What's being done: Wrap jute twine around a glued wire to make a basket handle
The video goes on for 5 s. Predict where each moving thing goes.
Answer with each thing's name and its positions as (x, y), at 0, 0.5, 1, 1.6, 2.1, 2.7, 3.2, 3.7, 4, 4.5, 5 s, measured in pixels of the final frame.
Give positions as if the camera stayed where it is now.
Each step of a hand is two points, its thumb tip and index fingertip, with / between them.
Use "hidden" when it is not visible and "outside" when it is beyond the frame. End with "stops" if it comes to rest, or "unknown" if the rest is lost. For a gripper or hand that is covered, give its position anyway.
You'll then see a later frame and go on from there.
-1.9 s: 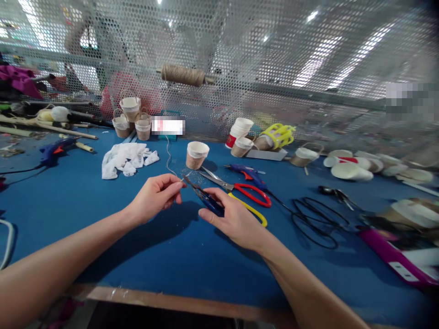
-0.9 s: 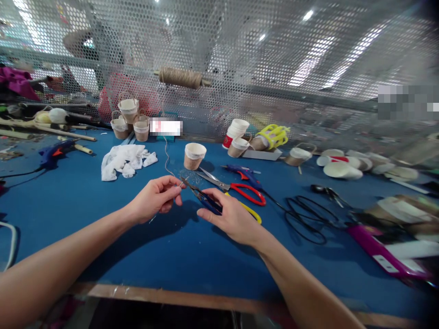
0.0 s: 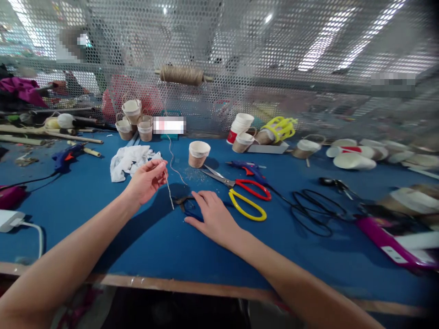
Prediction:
blue-handled pliers: (188, 203) (202, 196) (208, 196) (248, 130) (212, 142) (210, 148) stops
thin twisted wire: (169, 188) (212, 199) (224, 195) (269, 131) (219, 138) (210, 162) (187, 171) (190, 191) (191, 193) (187, 199) (188, 201)
blue hot glue gun: (250, 170) (250, 170) (250, 170) (250, 170) (250, 170) (250, 170) (250, 170) (250, 168) (260, 154) (241, 184) (246, 195)
left hand: (165, 163)/(163, 164) (205, 212)/(201, 202) (205, 209)/(200, 210) (198, 161)/(199, 150) (194, 157)/(193, 156) (212, 161)/(214, 159) (192, 168)/(195, 172) (200, 186)/(200, 194) (199, 189)/(199, 197) (194, 187)/(193, 189) (197, 192)/(194, 193)
right hand: (188, 217)/(191, 194) (206, 196)/(206, 204) (219, 205)/(222, 210) (268, 131)/(271, 145) (215, 140)/(215, 137) (208, 166)/(205, 173) (254, 161)/(253, 165) (252, 172)/(254, 169) (255, 167)/(253, 165) (230, 196)/(225, 198) (228, 203)/(225, 200)

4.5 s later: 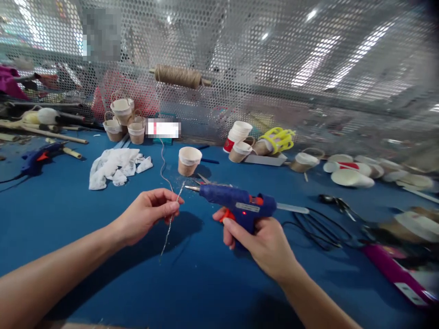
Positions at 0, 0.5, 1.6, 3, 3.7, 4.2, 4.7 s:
blue hot glue gun: (238, 203) (238, 212) (240, 217) (244, 220) (245, 222) (243, 222) (247, 220)
left hand: (181, 203)/(180, 204) (185, 210)/(181, 211) (184, 209)/(181, 211) (184, 211)/(186, 214) stops
right hand: (225, 218)/(218, 219) (221, 226)/(217, 221) (225, 232)/(216, 226) (227, 232)/(216, 227) (228, 234)/(218, 229) (225, 235)/(216, 228) (227, 230)/(216, 227)

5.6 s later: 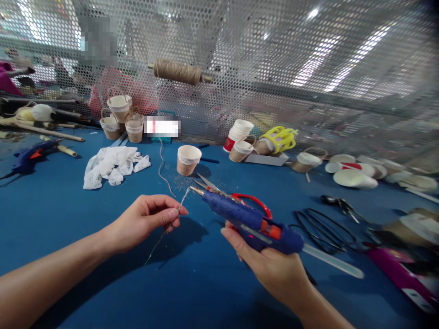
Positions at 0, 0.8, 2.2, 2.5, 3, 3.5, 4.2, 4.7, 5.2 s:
thin twisted wire: (168, 226) (169, 223) (169, 224) (168, 224) (169, 224) (168, 225) (168, 224) (167, 223) (164, 215)
blue hot glue gun: (252, 225) (252, 216) (249, 226) (249, 226) (249, 226) (248, 227) (247, 225) (253, 215) (246, 214)
left hand: (181, 211)/(184, 216) (180, 209)/(185, 216) (182, 211)/(182, 215) (181, 210)/(182, 213) (181, 212)/(183, 215) (181, 211)/(182, 215) (180, 209)/(182, 215) (178, 208)/(181, 213) (175, 201)/(176, 206)
right hand: (225, 230)/(220, 226) (225, 225)/(229, 229) (223, 232)/(219, 228) (222, 233)/(221, 233) (223, 233)/(223, 232) (223, 235)/(220, 232) (223, 232)/(217, 226) (224, 221)/(222, 226) (224, 218)/(219, 228)

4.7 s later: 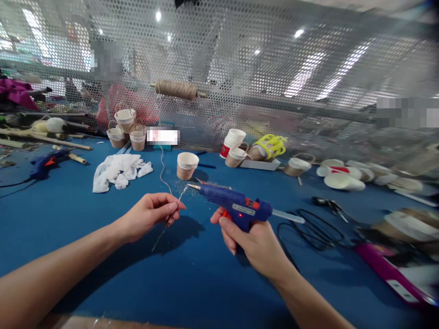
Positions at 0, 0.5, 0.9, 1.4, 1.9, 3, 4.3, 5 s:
thin twisted wire: (170, 218) (167, 212) (166, 213) (164, 211) (166, 214) (210, 224) (192, 236) (196, 237)
blue hot glue gun: (237, 204) (232, 203) (233, 200) (231, 198) (234, 180) (234, 187) stops
jute twine strand: (163, 167) (163, 167) (163, 167) (163, 167) (163, 167) hidden (161, 177) (158, 174)
right hand: (218, 214)/(217, 220) (218, 212)/(214, 221) (223, 208)/(218, 218) (224, 195)/(225, 203) (224, 181)/(232, 188) (204, 195)/(200, 207) (189, 228)/(189, 229) (191, 227)/(191, 227)

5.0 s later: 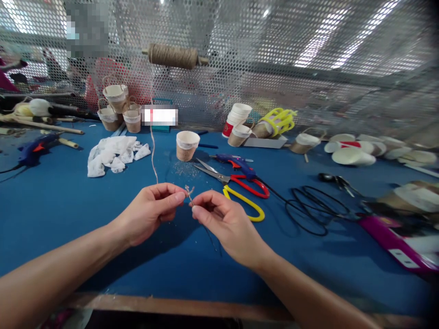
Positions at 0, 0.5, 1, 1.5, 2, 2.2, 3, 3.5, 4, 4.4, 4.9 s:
thin twisted wire: (199, 217) (200, 217) (199, 217) (196, 218) (194, 219) (194, 225) (192, 230) (190, 233) (189, 231) stops
left hand: (187, 194)/(184, 199) (186, 192)/(178, 198) (189, 197)/(179, 200) (190, 201)/(178, 202) (190, 200)/(180, 201) (192, 202)/(182, 204) (196, 207)/(184, 210) (196, 212)/(185, 212) stops
right hand: (193, 207)/(193, 207) (193, 209)/(193, 208) (192, 208)/(192, 208) (189, 213)/(191, 212) (188, 214)/(190, 212) (192, 208)/(189, 198) (196, 202)/(196, 203) (197, 201)/(196, 205) stops

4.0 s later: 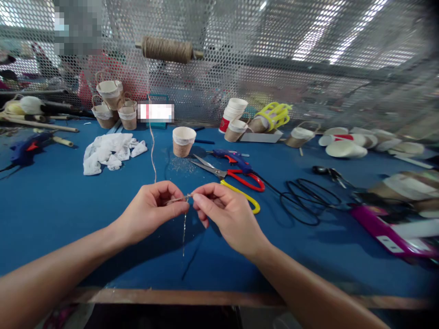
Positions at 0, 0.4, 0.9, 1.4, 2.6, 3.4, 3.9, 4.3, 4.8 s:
thin twisted wire: (185, 224) (184, 225) (183, 224) (184, 224) (180, 238) (167, 234) (183, 216) (184, 211) (184, 200)
left hand: (191, 204)/(181, 205) (190, 205)/(181, 205) (190, 204)/(181, 206) (190, 204)/(181, 205) (189, 198)/(179, 200) (188, 206)/(181, 208) (178, 216)/(180, 221) (178, 211)/(181, 215) (179, 202)/(181, 201)
right hand: (193, 196)/(192, 198) (194, 196)/(194, 200) (194, 195)/(193, 200) (196, 197)/(192, 201) (198, 202)/(189, 196) (195, 205)/(186, 201) (189, 215)/(190, 218) (189, 213)/(191, 213) (189, 209)/(188, 203)

